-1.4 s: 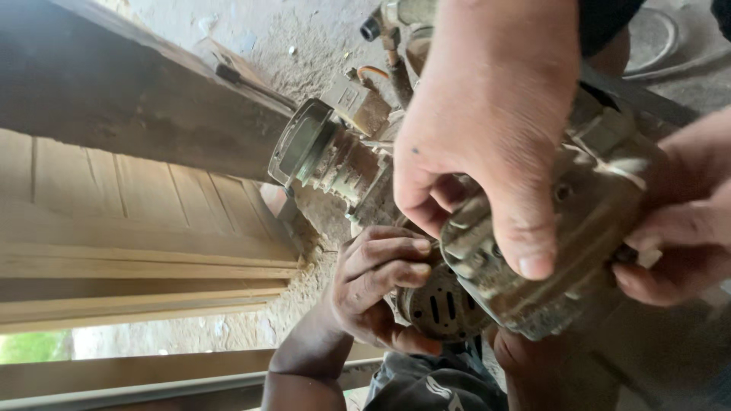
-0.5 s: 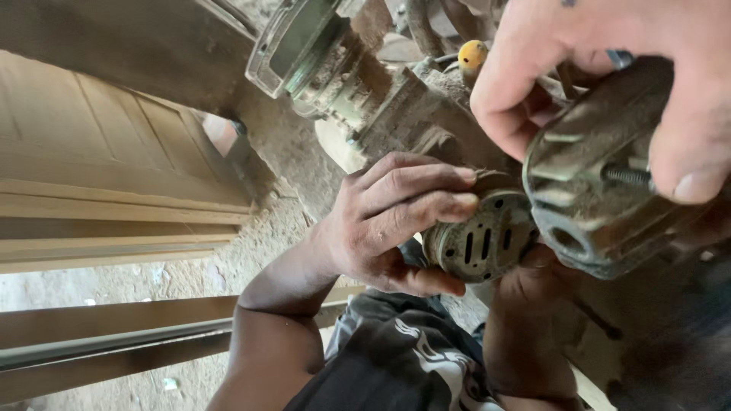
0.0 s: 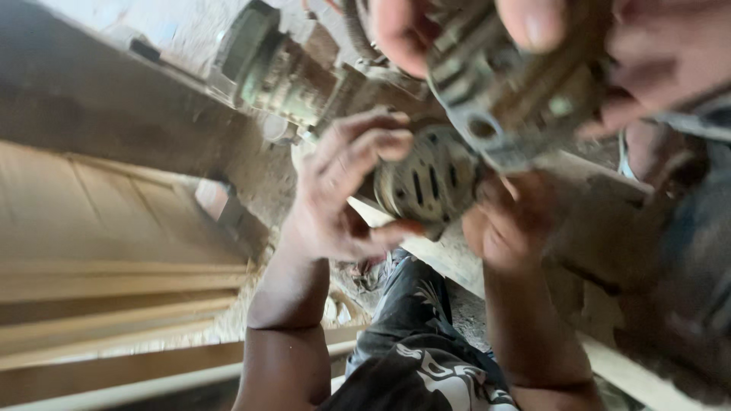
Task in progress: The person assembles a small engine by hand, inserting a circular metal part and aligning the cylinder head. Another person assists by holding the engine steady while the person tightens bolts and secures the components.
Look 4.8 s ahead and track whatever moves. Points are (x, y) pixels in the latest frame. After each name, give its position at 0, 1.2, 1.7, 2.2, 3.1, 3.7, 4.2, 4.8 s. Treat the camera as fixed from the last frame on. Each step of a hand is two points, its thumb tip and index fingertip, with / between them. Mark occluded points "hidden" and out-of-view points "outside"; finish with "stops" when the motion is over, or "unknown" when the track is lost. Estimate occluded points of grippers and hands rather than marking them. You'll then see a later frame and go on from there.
round slotted metal valve plate: (432, 178) hidden hidden hidden (457, 152) (459, 146) (465, 151) (470, 143)
finned metal cylinder head: (520, 74) hidden hidden hidden (514, 118) (513, 116) (514, 124) (515, 124)

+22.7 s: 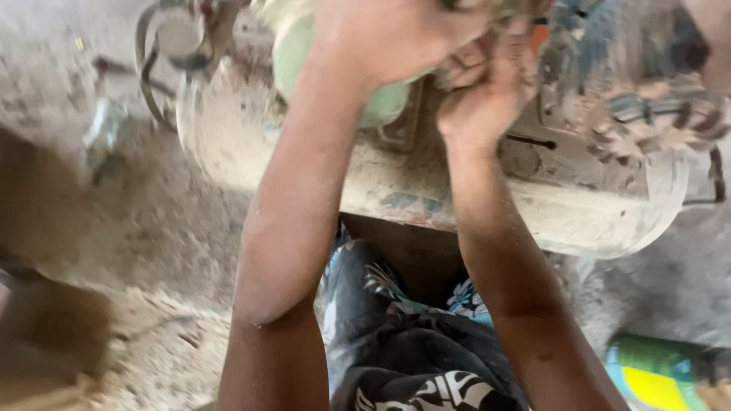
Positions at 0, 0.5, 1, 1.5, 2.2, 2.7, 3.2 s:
right hand: (521, 30)/(502, 3) (504, 32)/outside unknown

